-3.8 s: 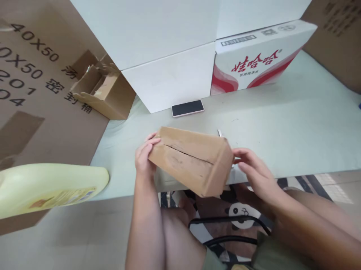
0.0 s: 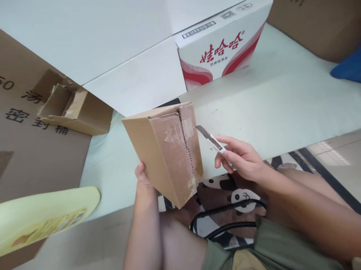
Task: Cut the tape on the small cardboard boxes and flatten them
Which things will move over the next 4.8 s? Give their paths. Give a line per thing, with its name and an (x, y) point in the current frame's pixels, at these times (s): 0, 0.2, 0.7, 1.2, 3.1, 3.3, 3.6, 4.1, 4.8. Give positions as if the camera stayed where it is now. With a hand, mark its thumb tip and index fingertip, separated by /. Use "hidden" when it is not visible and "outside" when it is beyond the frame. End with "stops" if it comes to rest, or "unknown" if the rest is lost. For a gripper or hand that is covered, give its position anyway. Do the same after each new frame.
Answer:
small brown taped cardboard box: (166, 152) (171, 150) (159, 144) (159, 147) (167, 133) (174, 136) (174, 136) (165, 138) (177, 137)
white utility knife: (218, 146) (216, 141) (210, 146) (213, 146) (213, 144) (198, 141) stops
left hand: (135, 163)/(152, 153) (143, 164)/(155, 154) (136, 164)/(145, 148) (130, 165)/(145, 153) (150, 147)/(161, 143) (169, 148)/(167, 143) (145, 152)/(150, 141) (141, 178)/(135, 148) unknown
right hand: (222, 152)/(207, 141) (220, 150)/(206, 134) (218, 154)/(203, 138) (219, 155)/(203, 139) (214, 147)/(204, 139) (205, 164)/(193, 146) (205, 161)/(194, 145) (202, 168)/(190, 156) (201, 166)/(192, 161)

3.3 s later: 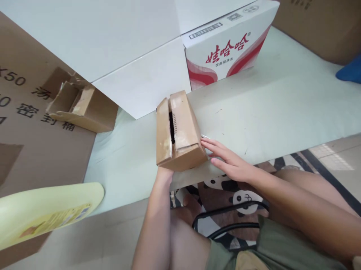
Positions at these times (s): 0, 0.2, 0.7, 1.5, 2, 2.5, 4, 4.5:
small brown taped cardboard box: (179, 133) (181, 132) (171, 135) (182, 134) (188, 128) (192, 130) stops
left hand: (174, 145)/(172, 141) (152, 148)/(156, 137) (149, 172)/(141, 144) unknown
right hand: (211, 161)/(199, 142) (211, 158)/(200, 142) (207, 165)/(195, 154) (206, 164)/(197, 159) (210, 150)/(215, 146) (229, 136)/(215, 138) (223, 138)/(215, 143) (223, 139)/(215, 143)

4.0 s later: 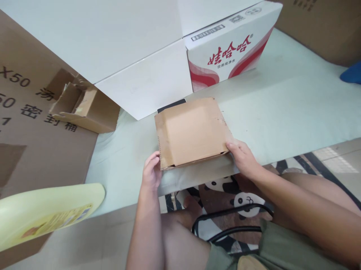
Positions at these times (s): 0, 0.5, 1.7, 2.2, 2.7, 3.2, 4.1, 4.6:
left hand: (160, 157)/(161, 154) (163, 157)/(165, 154) (165, 156)/(165, 155) (164, 155)/(164, 155) (164, 156)/(165, 154) (159, 154)/(161, 153) (132, 161)/(132, 165) (173, 159)/(163, 142)
right hand: (225, 141)/(217, 145) (224, 141)/(216, 145) (224, 143)/(216, 148) (225, 143)/(217, 148) (225, 142)/(217, 148) (224, 143)/(218, 149) (224, 143)/(218, 151) (215, 153)/(213, 138)

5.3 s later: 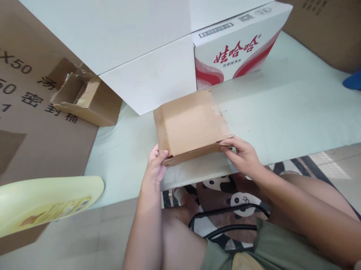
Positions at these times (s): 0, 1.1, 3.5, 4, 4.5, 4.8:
small brown taped cardboard box: (192, 127) (170, 124) (178, 129) (163, 129) (161, 125) (160, 122)
left hand: (169, 151)/(168, 143) (149, 145)/(149, 145) (145, 145)/(145, 152) (141, 146)/(144, 157) unknown
right hand: (221, 148)/(218, 147) (232, 145)/(234, 147) (229, 141)/(226, 140) stops

